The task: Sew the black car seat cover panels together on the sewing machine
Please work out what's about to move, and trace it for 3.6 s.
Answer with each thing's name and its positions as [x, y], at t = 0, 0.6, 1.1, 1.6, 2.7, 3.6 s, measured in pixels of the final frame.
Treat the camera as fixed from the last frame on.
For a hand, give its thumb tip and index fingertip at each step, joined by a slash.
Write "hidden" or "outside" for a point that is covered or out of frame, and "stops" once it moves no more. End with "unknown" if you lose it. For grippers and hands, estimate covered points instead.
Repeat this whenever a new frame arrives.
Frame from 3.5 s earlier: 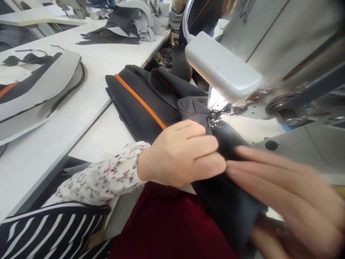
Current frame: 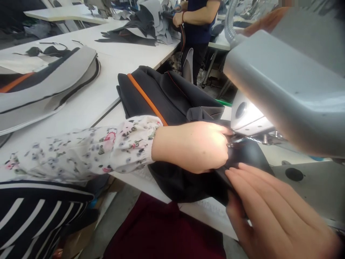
black car seat cover with orange stripe: [181, 122] [177, 124] [184, 124] [185, 129] [168, 174] [163, 187]
left hand: [214, 159]/[212, 160] [222, 156]/[212, 162] [230, 165]/[223, 168] [226, 168]/[213, 159] [219, 165]/[224, 162] [229, 169]/[223, 160]
right hand: [232, 199]/[227, 175] [231, 183]/[227, 167] [232, 205]/[230, 194] [174, 206]/[170, 196] [238, 176]/[227, 158] [246, 165]/[233, 151]

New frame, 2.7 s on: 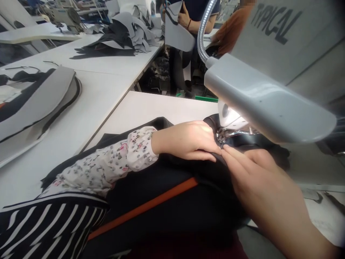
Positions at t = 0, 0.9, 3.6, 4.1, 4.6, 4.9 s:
black car seat cover with orange stripe: [172, 180] [170, 193] [171, 176] [175, 177] [170, 175] [168, 176]
left hand: [217, 160]/[221, 157] [227, 162]/[220, 155] [238, 176]/[229, 161] [232, 173]/[231, 157] [227, 172]/[228, 156] [227, 172]/[227, 156]
right hand: [236, 166]/[223, 152] [241, 155]/[227, 144] unknown

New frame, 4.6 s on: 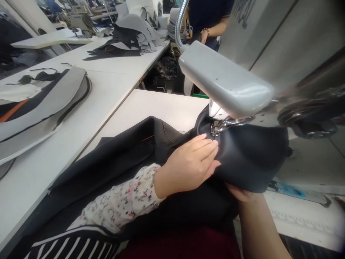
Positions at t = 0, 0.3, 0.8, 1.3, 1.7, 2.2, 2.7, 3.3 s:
black car seat cover with orange stripe: [164, 165] [163, 167] [160, 165] [160, 165] [157, 165] [155, 165] [158, 162] [151, 167]
left hand: [218, 162]/[220, 148] [218, 163]/[219, 148] [217, 163]/[221, 149] [211, 159]/[217, 146] [212, 157]/[219, 151] [216, 150]/[222, 146] stops
right hand: [256, 153]/[237, 146] [242, 151]/[230, 148] [237, 148]/[232, 145] [235, 155]/[232, 144] [218, 181]/[223, 159] [240, 150]/[221, 139] [235, 139]/[222, 131] [233, 137]/[223, 125]

